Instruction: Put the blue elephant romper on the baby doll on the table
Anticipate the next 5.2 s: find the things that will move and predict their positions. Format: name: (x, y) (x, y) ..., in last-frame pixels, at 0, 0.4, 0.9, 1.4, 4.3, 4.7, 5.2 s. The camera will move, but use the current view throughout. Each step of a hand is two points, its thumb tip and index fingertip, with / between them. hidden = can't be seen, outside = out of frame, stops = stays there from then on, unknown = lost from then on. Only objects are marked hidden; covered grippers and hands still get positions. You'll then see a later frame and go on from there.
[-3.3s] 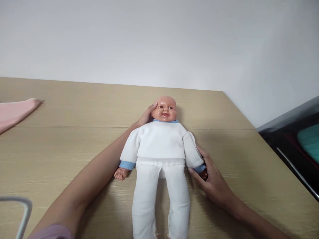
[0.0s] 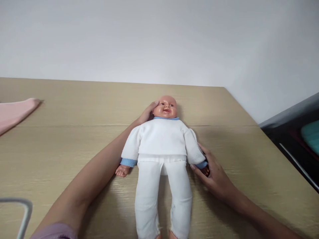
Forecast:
baby doll in white outfit: (162, 149) (162, 149) (163, 149) (164, 150) (172, 162) stops
left hand: (159, 101)/(167, 103) (159, 101)/(168, 105) (160, 100)/(169, 105) (160, 100)/(169, 106) outside outside unknown
right hand: (192, 164)/(196, 144) (192, 164)/(196, 144) (192, 164)/(196, 144) (193, 163)/(196, 142) (209, 236)/(203, 227) outside unknown

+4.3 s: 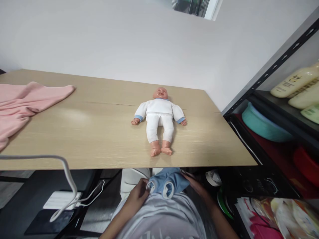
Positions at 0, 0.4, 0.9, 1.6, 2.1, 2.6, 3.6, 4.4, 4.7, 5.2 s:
blue elephant romper: (168, 182) (168, 187) (174, 144) (168, 115) (162, 108) (163, 110) (163, 111) (164, 133) (160, 153) (156, 154)
left hand: (152, 188)/(150, 185) (147, 201)/(155, 189) (168, 130)/(169, 127) (162, 100)/(165, 101) (156, 103)/(161, 102) (153, 110)/(150, 110) (154, 105)/(149, 112) (157, 128)/(155, 124) (151, 148)/(148, 150) (149, 151)/(147, 148)
right hand: (181, 170)/(180, 171) (180, 185)/(179, 186) (174, 114)/(174, 116) (177, 114)/(171, 109) (173, 109)/(168, 103) (166, 114)/(162, 110) (170, 116)/(162, 114) unknown

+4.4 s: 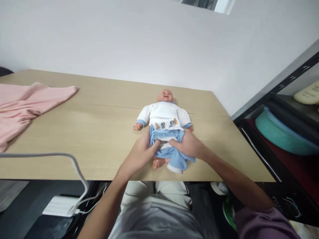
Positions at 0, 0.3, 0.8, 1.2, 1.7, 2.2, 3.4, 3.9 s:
blue elephant romper: (169, 145) (165, 166) (160, 166) (163, 153) (166, 144) (172, 146) (171, 145) (171, 139)
left hand: (162, 139)/(160, 133) (154, 159)/(151, 160) (152, 161)/(151, 158) (151, 152)/(153, 147) (155, 144)/(154, 137) (167, 139)/(164, 130) (163, 142)/(164, 139) (164, 136)/(166, 139)

